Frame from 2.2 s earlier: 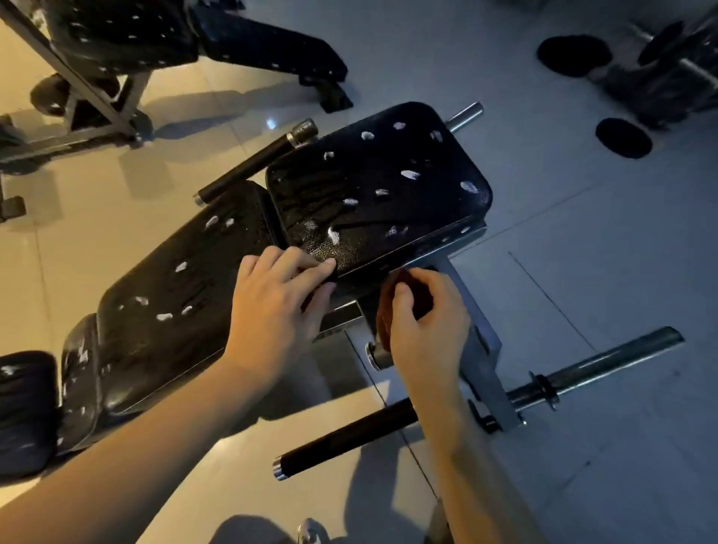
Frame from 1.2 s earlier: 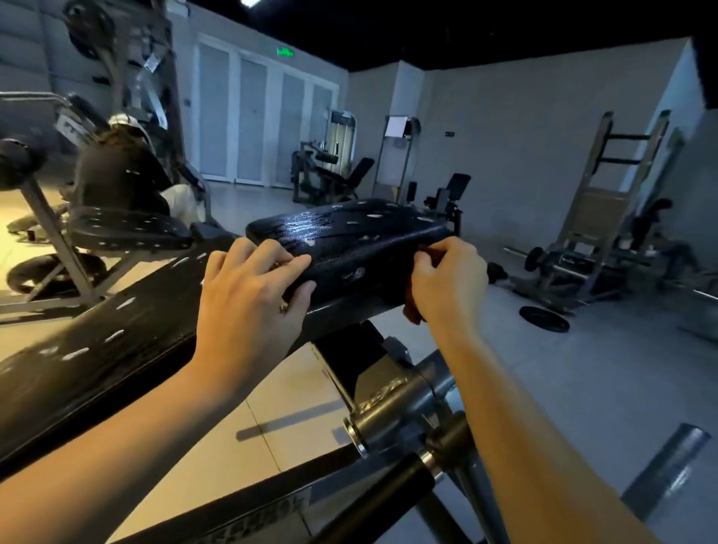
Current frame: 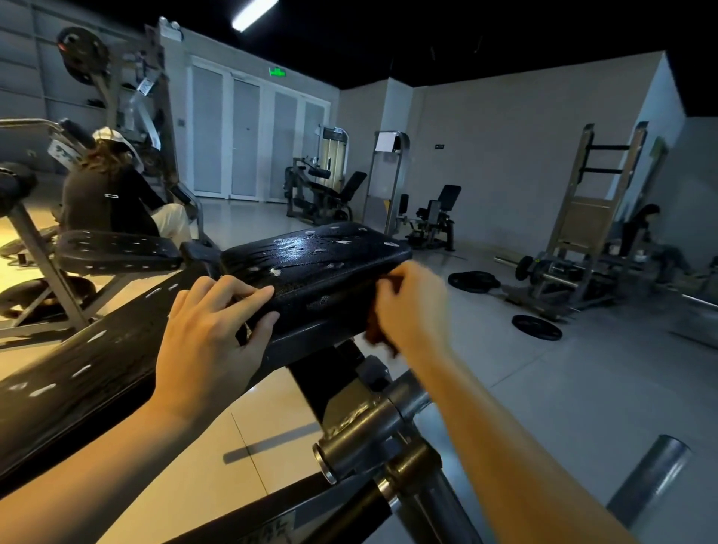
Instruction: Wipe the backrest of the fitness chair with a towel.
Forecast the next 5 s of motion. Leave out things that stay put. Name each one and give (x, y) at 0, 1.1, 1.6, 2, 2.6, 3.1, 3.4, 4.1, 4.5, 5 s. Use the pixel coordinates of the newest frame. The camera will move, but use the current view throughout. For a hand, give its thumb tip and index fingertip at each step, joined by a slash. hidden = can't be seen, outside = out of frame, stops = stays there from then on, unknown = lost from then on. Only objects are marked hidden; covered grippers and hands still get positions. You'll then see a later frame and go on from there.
dark brown towel: (379, 325) (403, 306) (393, 312) (376, 323) (287, 352) (311, 339) (272, 360) (396, 305) (377, 315) (391, 321)
left hand: (270, 314)/(263, 288) (270, 310)/(264, 288) (268, 314)/(264, 288) (268, 312)/(266, 288) (258, 312)/(266, 289) stops
right hand: (382, 278)/(380, 279) (414, 264)/(413, 268) (406, 270)/(402, 271) (383, 279)/(376, 279) (295, 312)/(295, 311) (325, 295)/(323, 295) (278, 322)/(276, 322) (405, 266)/(402, 270) (387, 275)/(385, 273) (401, 274)/(399, 277)

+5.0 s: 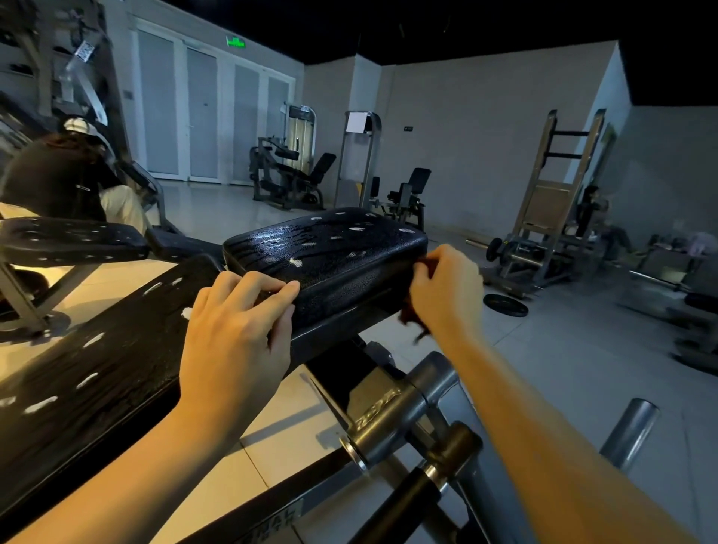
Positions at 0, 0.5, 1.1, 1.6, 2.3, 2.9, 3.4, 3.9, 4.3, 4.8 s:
dark brown towel: (411, 308) (405, 309) (373, 317) (307, 358) (432, 255) (327, 332) (418, 267) (331, 346) (337, 311) (312, 318)
left hand: (286, 303)/(288, 282) (285, 305)/(286, 282) (287, 305)/(288, 282) (285, 304)/(287, 281) (287, 306)/(288, 283) (285, 304)/(289, 282) (288, 305)/(292, 284) (259, 307)/(290, 284) (270, 310)/(293, 281) (274, 317)/(294, 284)
right hand: (420, 261)/(417, 264) (411, 263)/(408, 262) (381, 273)/(377, 272) (315, 305)/(315, 305) (435, 251)/(435, 243) (342, 321)/(338, 306) (409, 271)/(412, 264) (359, 321)/(349, 305) (359, 292)/(353, 275) (302, 317)/(306, 295)

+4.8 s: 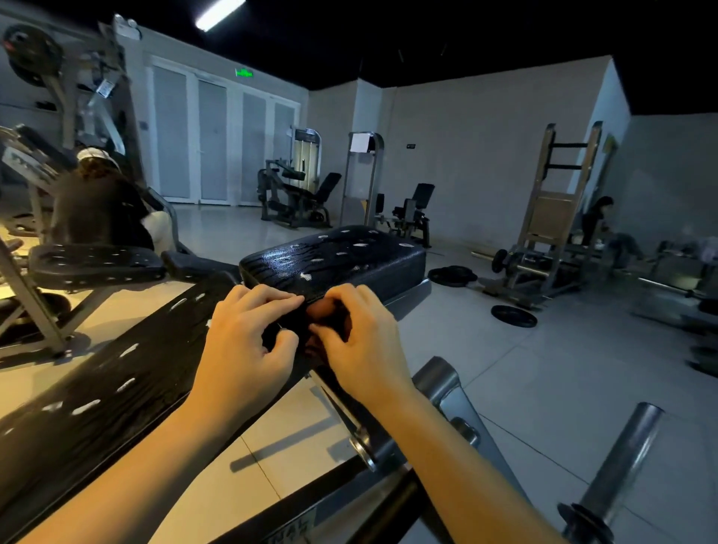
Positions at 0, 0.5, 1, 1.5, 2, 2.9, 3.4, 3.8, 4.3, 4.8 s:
dark brown towel: (322, 325) (415, 284) (431, 282) (433, 305) (409, 314) (377, 320) (305, 346) (285, 351) (408, 304) (353, 341)
left hand: (289, 324)/(306, 295) (290, 326)/(305, 296) (295, 323)/(307, 298) (294, 324)/(306, 299) (295, 324)/(305, 299) (291, 325)/(307, 298) (275, 316)/(304, 297) (269, 313)/(300, 300) (278, 316)/(299, 298) (366, 330)/(360, 318)
right hand: (313, 324)/(316, 305) (405, 280)/(407, 265) (423, 279)/(424, 267) (430, 297)/(429, 287) (403, 296)/(399, 291) (385, 288)/(388, 284) (305, 322)/(308, 312) (284, 327)/(286, 316) (415, 276)/(419, 278) (357, 304)/(358, 294)

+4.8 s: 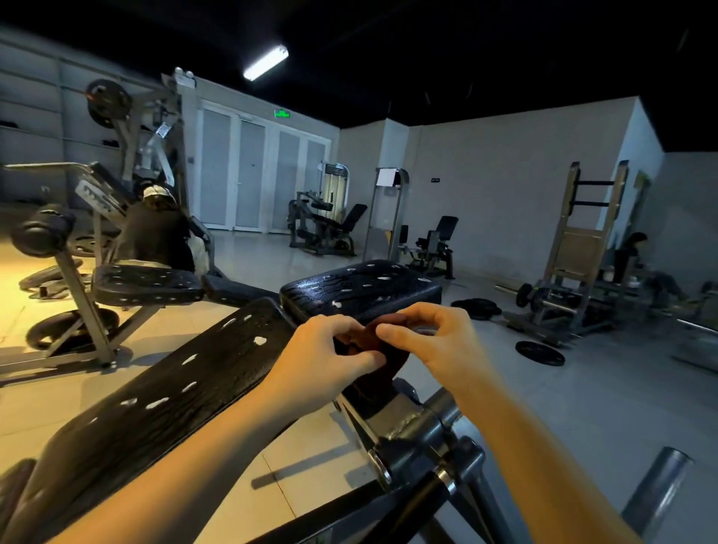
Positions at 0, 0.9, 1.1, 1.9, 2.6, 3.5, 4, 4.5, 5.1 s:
dark brown towel: (376, 359) (365, 342) (354, 335) (312, 292) (351, 302) (311, 268) (313, 266) (300, 266) (338, 269)
left hand: (387, 351)/(382, 340) (359, 321)/(342, 282) (377, 358)/(367, 308) (310, 258)/(312, 257) (357, 291)/(357, 281) (316, 269)/(306, 267) (319, 268)/(312, 265) (307, 270)/(302, 270) (348, 275)/(344, 271)
right hand: (380, 329)/(381, 320) (382, 326)/(382, 313) (370, 305)/(368, 298) (350, 286)/(352, 281) (436, 287)/(447, 281) (419, 294)/(439, 280) stops

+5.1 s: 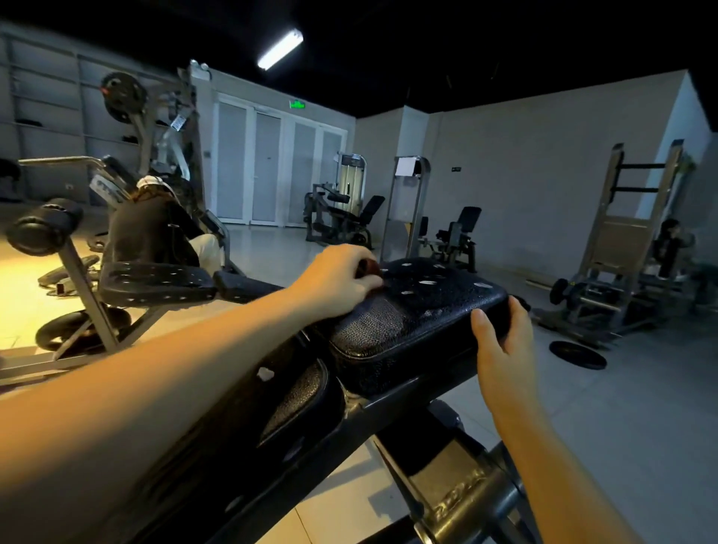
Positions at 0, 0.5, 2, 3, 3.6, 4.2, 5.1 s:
dark brown towel: (368, 271) (370, 267) (369, 265) (398, 271) (421, 293) (401, 313) (425, 279)
left hand: (381, 279)/(375, 273) (383, 273)/(377, 270) (383, 274)/(378, 271) (410, 282)/(405, 277) (430, 295)/(427, 288) (411, 322)/(412, 314) (434, 288)/(429, 284)

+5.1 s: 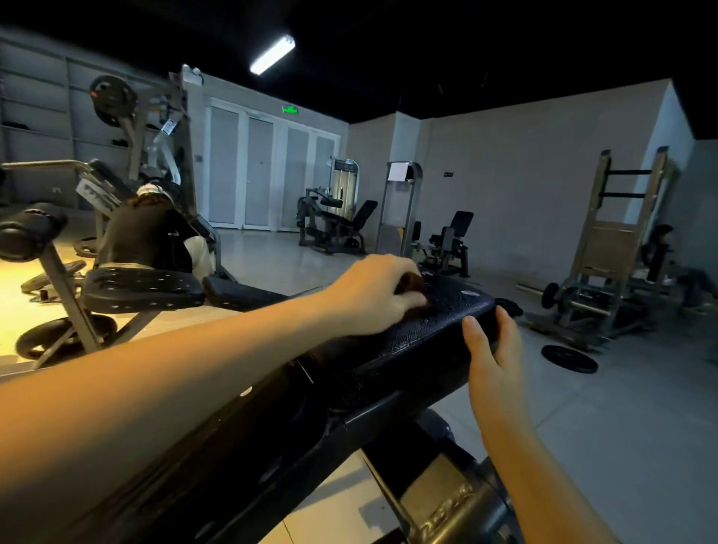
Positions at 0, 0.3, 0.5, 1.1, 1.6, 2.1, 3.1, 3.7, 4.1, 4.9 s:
dark brown towel: (411, 287) (321, 273) (396, 301) (365, 310) (373, 310) (368, 318) (384, 325) (338, 295) (404, 311) (355, 261)
left hand: (419, 297)/(415, 293) (331, 276)/(324, 274) (404, 309)/(404, 304) (375, 320)/(376, 314) (388, 318)/(385, 312) (383, 329)/(384, 324) (393, 333)/(396, 324) (350, 301)/(346, 296) (412, 320)/(412, 312) (365, 267)/(357, 265)
right hand: (471, 317)/(493, 296) (468, 315)/(497, 297) (470, 315)/(492, 296) (473, 317)/(492, 298) (459, 320)/(495, 299) stops

